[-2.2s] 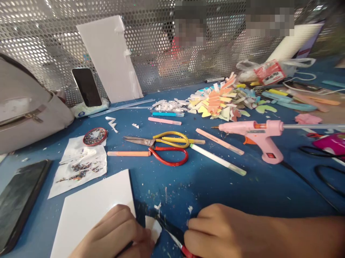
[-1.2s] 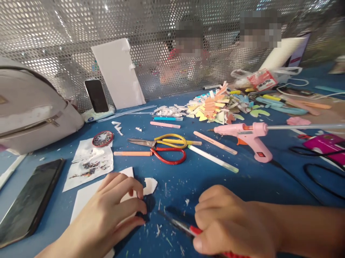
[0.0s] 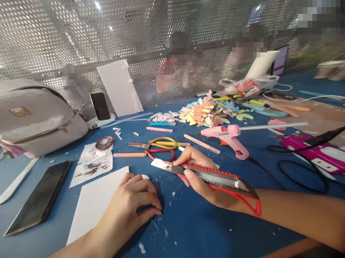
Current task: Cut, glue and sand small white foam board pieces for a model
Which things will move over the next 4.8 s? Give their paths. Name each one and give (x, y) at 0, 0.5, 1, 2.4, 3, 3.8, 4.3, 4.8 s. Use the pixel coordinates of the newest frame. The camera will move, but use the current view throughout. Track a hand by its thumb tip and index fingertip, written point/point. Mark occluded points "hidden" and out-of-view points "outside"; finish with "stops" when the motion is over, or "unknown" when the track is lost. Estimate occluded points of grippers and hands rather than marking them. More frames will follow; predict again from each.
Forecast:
red utility knife: (210, 178) (208, 184) (207, 183) (210, 171) (203, 185) (200, 188) (203, 180) (206, 188)
small curved white foam piece: (145, 177) (145, 177) (145, 177) (145, 177) (145, 177) (142, 182) (144, 193) (146, 192)
left hand: (161, 206)/(162, 210) (143, 247)/(143, 252) (141, 221)/(146, 235) (169, 190)/(176, 200) (175, 104)/(172, 100) (140, 189)/(143, 176) (136, 183)/(147, 184) (143, 193)/(141, 192)
right hand: (182, 170)/(179, 168) (179, 182)/(179, 173) (179, 182)/(179, 174) (184, 163)/(185, 163) (180, 186)/(176, 176) (177, 185)/(173, 178) (176, 174)/(174, 171) (178, 186)/(171, 178)

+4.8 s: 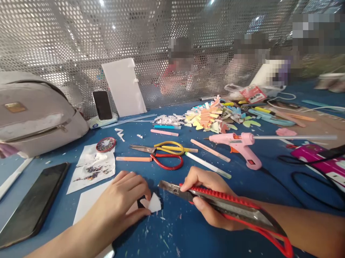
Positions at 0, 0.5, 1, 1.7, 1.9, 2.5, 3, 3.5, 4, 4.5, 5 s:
red utility knife: (226, 206) (236, 214) (232, 217) (211, 225) (205, 228) (182, 228) outside outside (221, 254) outside outside
small curved white foam piece: (153, 204) (160, 213) (163, 217) (158, 213) (158, 214) (156, 218) (153, 228) (151, 235) (150, 235) (152, 234) (149, 236)
left hand: (150, 204)/(148, 203) (161, 218)/(154, 216) (167, 231)/(155, 218) (150, 230)/(164, 219) (153, 237)/(162, 225) outside/(163, 231) outside/(162, 230) outside/(163, 234) (134, 243)/(160, 232) (138, 247)/(162, 232) (137, 246)/(161, 231)
right hand: (192, 200)/(185, 191) (195, 208)/(190, 203) (193, 211)/(187, 208) (192, 226)/(183, 220) (196, 226)/(184, 223) (194, 237)/(182, 250) (182, 236)/(179, 248) (178, 238)/(171, 244) (177, 230)/(170, 233) (180, 245)/(172, 248) (180, 254)/(173, 255)

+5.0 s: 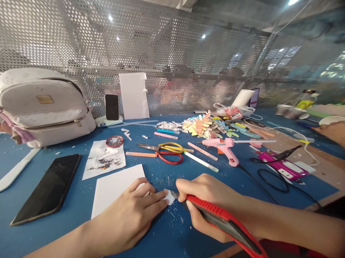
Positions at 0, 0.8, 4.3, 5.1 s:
red utility knife: (221, 220) (192, 217) hidden hidden
right hand: (190, 207)/(186, 207) (200, 225)/(202, 239) unknown

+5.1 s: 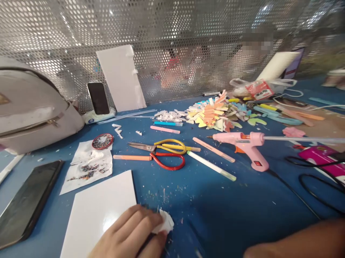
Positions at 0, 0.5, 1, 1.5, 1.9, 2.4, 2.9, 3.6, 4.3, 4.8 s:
red utility knife: hidden (216, 257) (216, 257) (216, 257) (216, 257) (216, 257) (216, 257) outside outside (218, 244)
small curved white foam piece: hidden (167, 228) (189, 256) outside (187, 252) (174, 135) (125, 220) (159, 212) (156, 192) (156, 192)
white foam board sheet with notched edge: (100, 214) (100, 214) (100, 214) (100, 214) (100, 214) (100, 214) (100, 214) (100, 214) (100, 223) (100, 221)

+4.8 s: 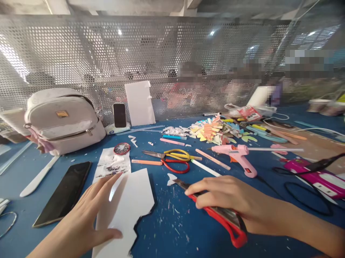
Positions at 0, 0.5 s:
red utility knife: (213, 210) (229, 208)
white foam board sheet with notched edge: (125, 208) (141, 221)
left hand: (118, 218)/(119, 176) (124, 245)/(135, 191)
right hand: (212, 208)/(198, 212) (211, 204)/(197, 193)

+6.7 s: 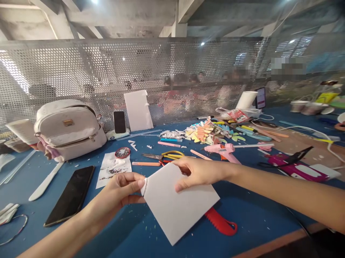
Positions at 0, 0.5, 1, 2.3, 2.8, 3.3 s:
white foam board sheet with notched edge: (179, 201) (211, 197) (191, 171) (143, 167) stops
small white foam corner piece: (143, 186) (110, 185) (136, 189) (154, 187) (151, 181) (146, 184)
pink hot glue gun: (223, 150) (223, 150) (223, 150) (225, 151) (210, 135) (178, 159)
left hand: (148, 178)/(149, 185) (117, 179)/(119, 185) (141, 195)/(140, 182) (157, 187)/(153, 188) (154, 181)/(150, 182) (146, 181)/(142, 182)
right hand: (173, 194)/(164, 180) (201, 183)/(189, 172) (189, 158)/(184, 150) (228, 164)/(241, 167) (216, 145)/(220, 159) (188, 163)/(200, 178)

